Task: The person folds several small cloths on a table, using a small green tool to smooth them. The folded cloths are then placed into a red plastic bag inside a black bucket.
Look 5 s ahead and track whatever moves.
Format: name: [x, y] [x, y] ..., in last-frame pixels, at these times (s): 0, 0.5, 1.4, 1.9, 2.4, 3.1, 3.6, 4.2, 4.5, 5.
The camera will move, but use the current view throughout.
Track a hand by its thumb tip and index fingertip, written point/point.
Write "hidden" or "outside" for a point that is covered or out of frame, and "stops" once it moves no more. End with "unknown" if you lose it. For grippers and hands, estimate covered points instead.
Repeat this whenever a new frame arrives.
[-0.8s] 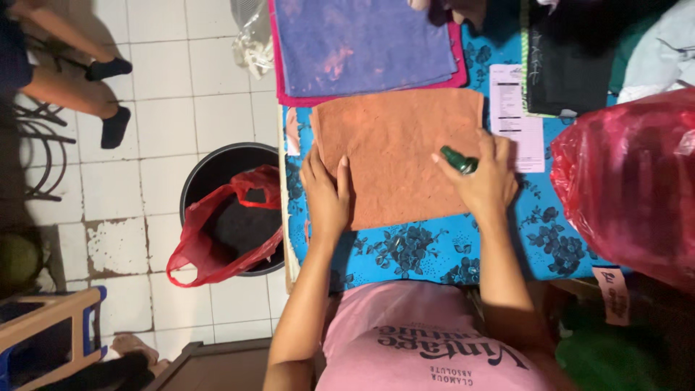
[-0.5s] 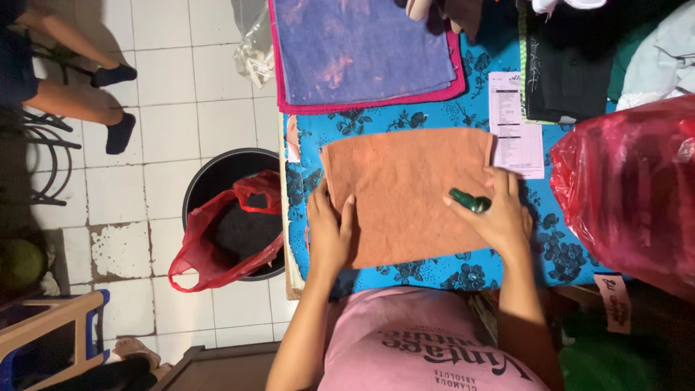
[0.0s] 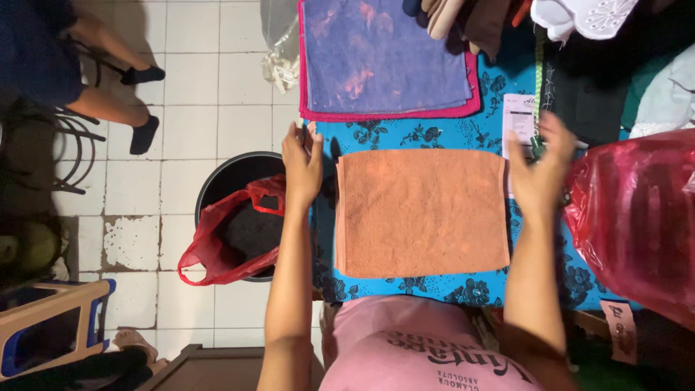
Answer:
small green spray bottle: [516, 198] [554, 174] [554, 174] [540, 147] [539, 216] [525, 222] [478, 205] [449, 188] [435, 187] [479, 162]
purple stained cloth: [386, 54] [386, 51] [432, 190] [422, 170] stops
magenta folded cloth: [389, 115] [389, 111] [450, 258] [512, 241] stops
left hand: [319, 136]/[298, 122] [325, 94]/[307, 94] [355, 227]/[334, 202] [427, 182]/[411, 147] [457, 250]/[443, 194] [458, 231]/[445, 179] [397, 202]/[377, 166] [325, 200]/[295, 167] [323, 201]/[298, 171] [330, 201]/[313, 173]
right hand: [505, 143]/[542, 122] [452, 80]/[455, 80] [514, 222]/[519, 206] [533, 157]/[559, 137] [557, 201]/[548, 192] [559, 205]/[557, 163] [465, 207]/[472, 169] [434, 185]/[441, 156] [420, 187]/[427, 157] [465, 159]/[477, 133]

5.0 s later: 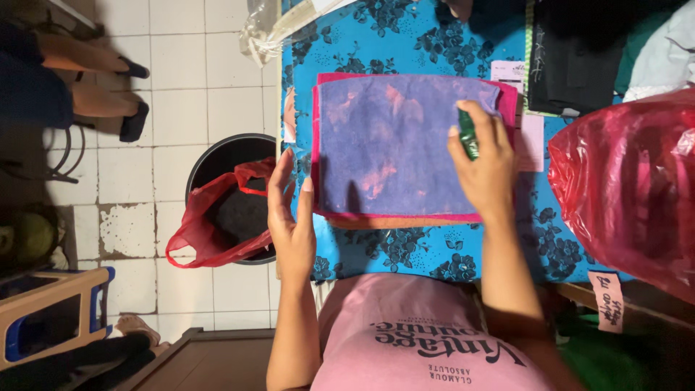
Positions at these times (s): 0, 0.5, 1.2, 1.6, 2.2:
small green spray bottle: [468, 133] [480, 194] [561, 199] [569, 211] [524, 199]
purple stained cloth: [404, 146] [404, 146] [404, 146] [404, 146] [389, 131]
left hand: [307, 183]/[288, 154] [327, 173]/[312, 142] [494, 214]/[497, 166] [494, 204]/[505, 153] [403, 164]/[405, 130]
right hand: [452, 130]/[465, 100] [458, 190]/[471, 160] [536, 187]/[573, 163] [540, 205]/[602, 181] [495, 195]/[526, 166]

